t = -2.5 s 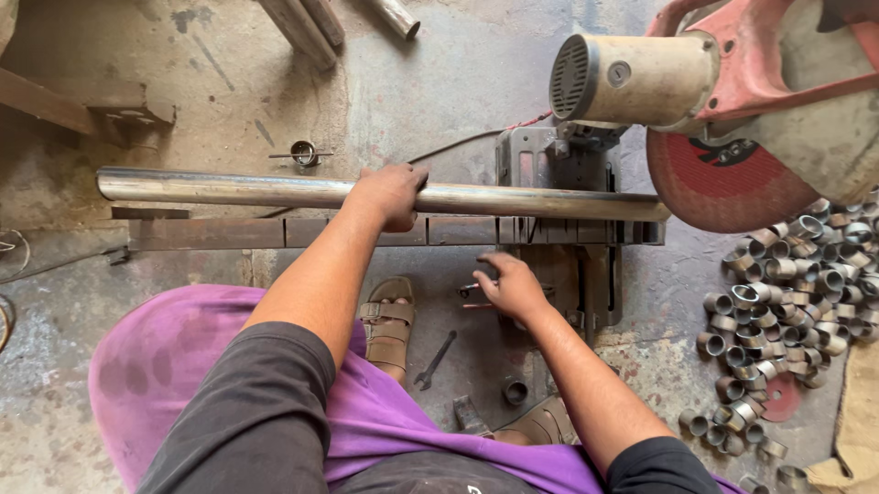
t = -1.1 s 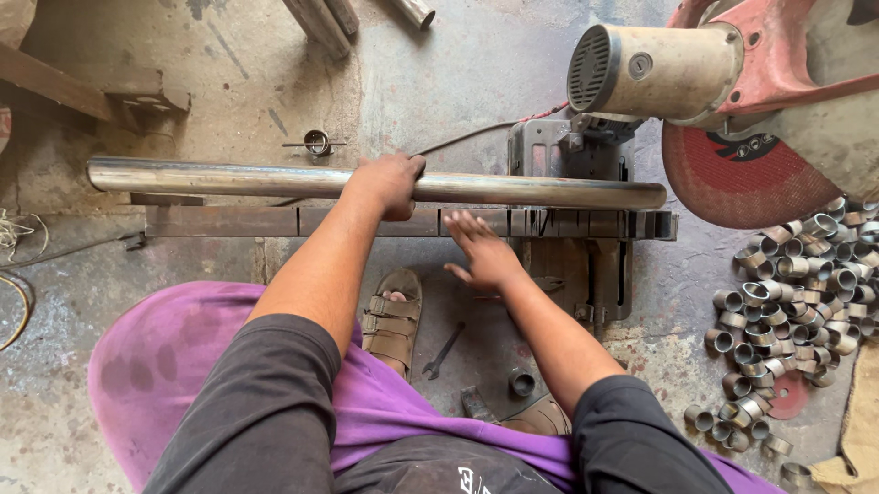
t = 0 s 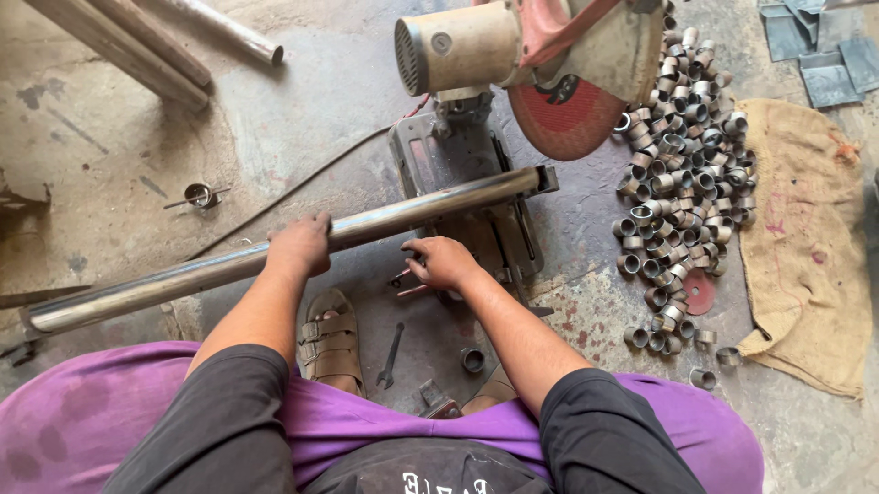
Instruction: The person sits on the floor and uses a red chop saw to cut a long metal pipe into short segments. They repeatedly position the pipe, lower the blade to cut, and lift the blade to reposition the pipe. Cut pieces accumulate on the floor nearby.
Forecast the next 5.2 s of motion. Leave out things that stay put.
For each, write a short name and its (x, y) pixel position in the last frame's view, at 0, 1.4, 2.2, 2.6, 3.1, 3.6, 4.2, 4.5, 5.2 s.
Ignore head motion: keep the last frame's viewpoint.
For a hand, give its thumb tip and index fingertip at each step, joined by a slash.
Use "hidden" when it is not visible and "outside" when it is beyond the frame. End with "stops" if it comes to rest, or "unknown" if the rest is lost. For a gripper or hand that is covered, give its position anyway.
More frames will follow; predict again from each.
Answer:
long metal pipe: (291, 250) (310, 271) (307, 247) (296, 232) (284, 237) (287, 239) (293, 237) (289, 236) (286, 239)
red chop saw: (538, 55) (538, 55) (538, 55) (538, 55) (529, 26) (529, 41) (530, 56) stops
left hand: (316, 252)/(324, 225) (550, 192)/(545, 147) (428, 211)/(403, 187) (346, 222)/(345, 196) (343, 229)/(347, 206) (345, 236)/(348, 213) (345, 236)/(347, 209) (358, 237)/(344, 212) (358, 232)/(343, 210)
right hand: (408, 263)/(404, 248) (539, 209)/(519, 159) (649, 160)/(560, 126) (657, 57)/(648, 42) outside outside outside (551, 10)/outside (551, 6)/outside

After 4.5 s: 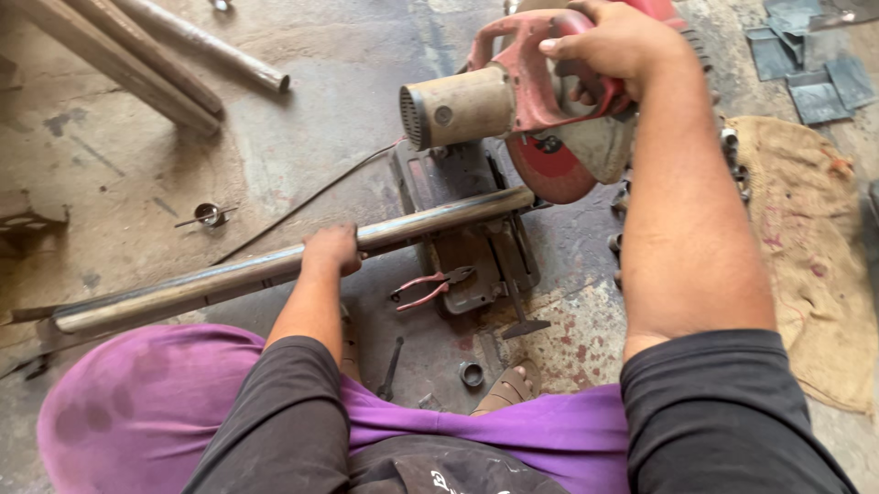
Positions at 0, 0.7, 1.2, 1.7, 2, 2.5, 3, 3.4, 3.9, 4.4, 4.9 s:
red chop saw: (530, 99) (530, 93) (526, 97) (524, 111) (524, 118) (523, 117) (524, 119) (523, 121) stops
right hand: (547, 52)/(548, 25) (547, 47)/(558, 38) (541, 64)/(548, 24) (541, 94)/(555, 56) (540, 111)/(559, 65) (538, 111)/(553, 69) (539, 112)/(553, 72) (540, 111)/(552, 73) (540, 111)/(553, 75) stops

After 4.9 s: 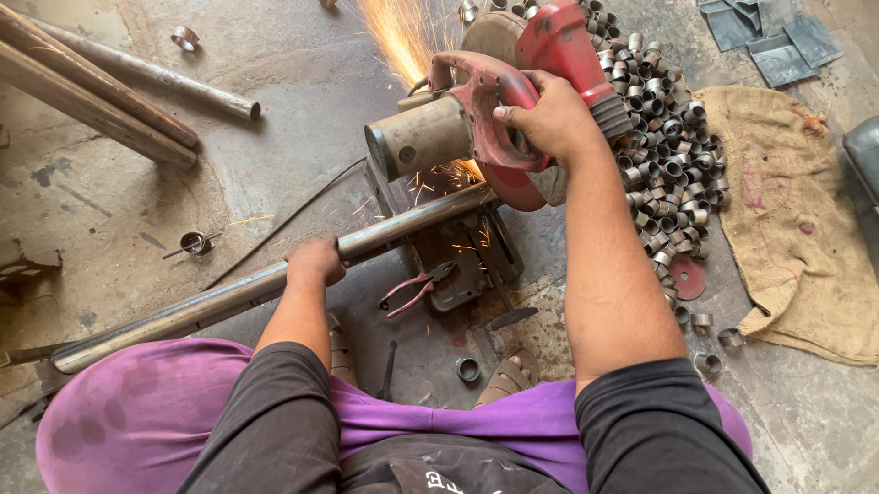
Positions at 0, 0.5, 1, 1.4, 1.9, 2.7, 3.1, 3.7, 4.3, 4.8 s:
red chop saw: (485, 126) (485, 129) (487, 134) (489, 138) (491, 143) (492, 154) (493, 157) stops
right hand: (498, 117)/(509, 81) (499, 123)/(509, 93) (501, 131)/(511, 102) (504, 139)/(515, 111) (507, 149)/(520, 117) (509, 166)/(526, 134) (512, 179)/(527, 140) (522, 189)/(529, 143) (522, 191)/(527, 146) (522, 199)/(530, 154)

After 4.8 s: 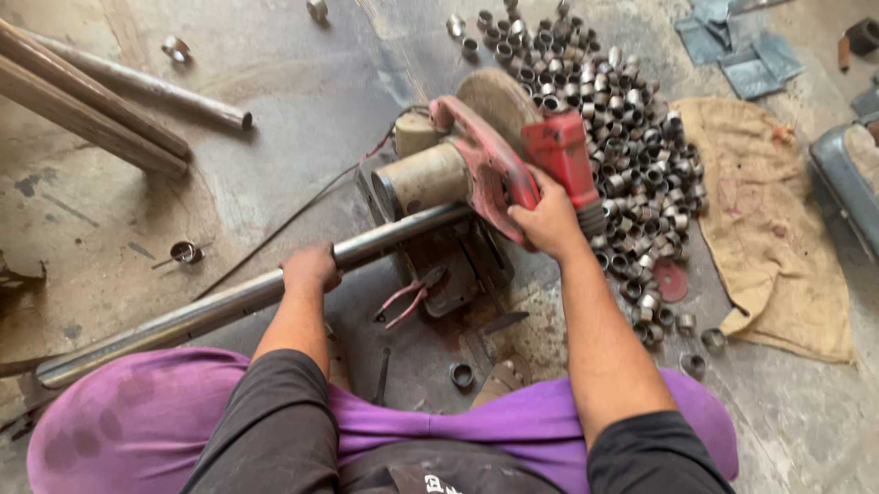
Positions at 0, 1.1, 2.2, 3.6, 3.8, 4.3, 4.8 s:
red chop saw: (483, 173) (467, 99) (464, 111) (464, 129) stops
right hand: (512, 207)/(519, 163) (479, 60)/(473, 41) (484, 89)/(480, 72) (481, 121)/(483, 106) (481, 123)/(482, 106) stops

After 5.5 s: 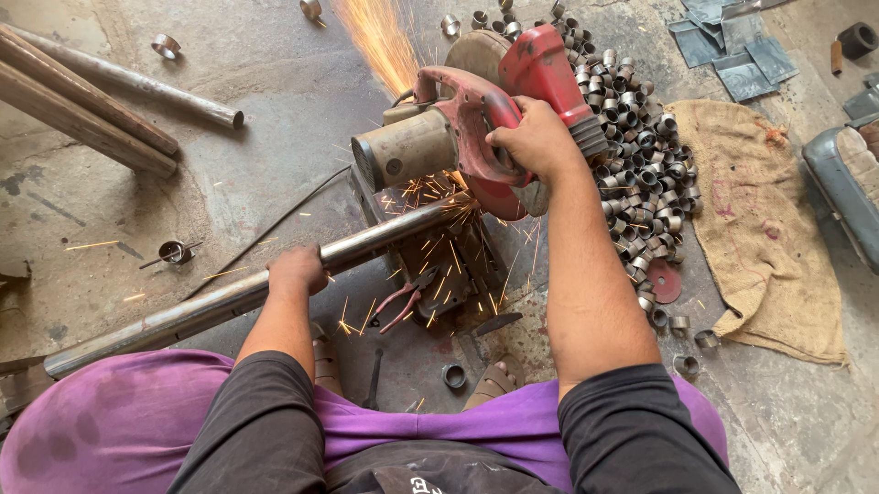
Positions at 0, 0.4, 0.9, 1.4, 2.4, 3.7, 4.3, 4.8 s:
red chop saw: (471, 140) (474, 145) (475, 150) (477, 155) (479, 163) (481, 169) (474, 140) (463, 100)
left hand: (326, 275)/(314, 255) (328, 277)/(315, 255) (329, 277)/(316, 256) (330, 276)/(317, 256) (333, 277)/(320, 256) (339, 279)/(323, 256) (314, 273)/(316, 253) (309, 268)/(310, 248)
right hand: (491, 140)/(494, 117) (494, 149)/(497, 122) (496, 160)/(499, 129) (497, 167)/(499, 136) (501, 182)/(505, 152) (508, 195)/(511, 164) (496, 143)/(499, 120) (471, 63)/(477, 55)

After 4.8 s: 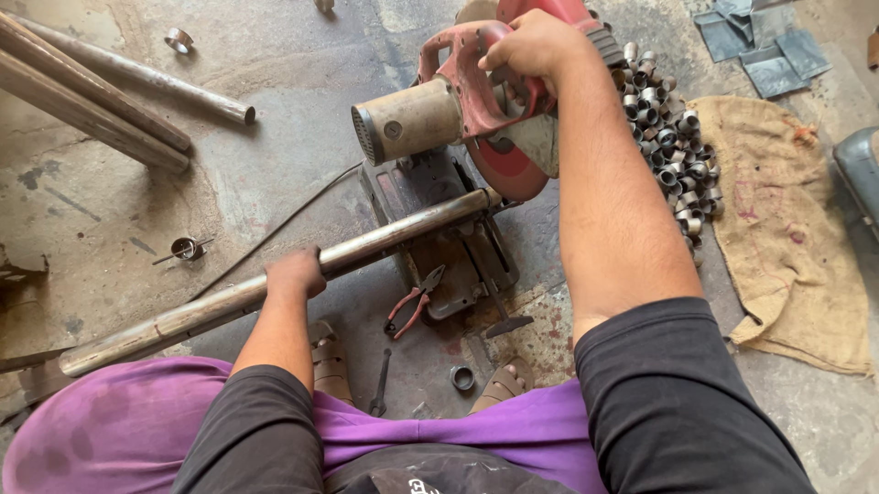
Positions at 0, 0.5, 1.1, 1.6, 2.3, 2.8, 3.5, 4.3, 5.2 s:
red-handled pliers: (416, 299) (416, 299) (422, 291) (467, 281) (494, 253) (420, 220) (465, 196) (435, 282) (426, 288)
short cut pipe ring: (492, 198) (492, 198) (492, 198) (492, 198) (460, 150) (458, 161) hidden hidden hidden
left hand: (313, 279)/(314, 258) (410, 315)/(389, 285) (410, 320)/(396, 298) (471, 284)/(446, 295) (499, 254)/(488, 279) (419, 232)/(401, 243) (459, 208)/(439, 210) (416, 311)/(418, 279) (308, 274)/(309, 258)
right hand: (487, 68)/(494, 59) (486, 54)/(497, 49) (477, 52)/(492, 48) (468, 39)/(492, 36) (476, 39)/(493, 39) (469, 35)/(481, 39) (479, 44)/(488, 45) (479, 42)/(487, 44) (486, 57)/(489, 46)

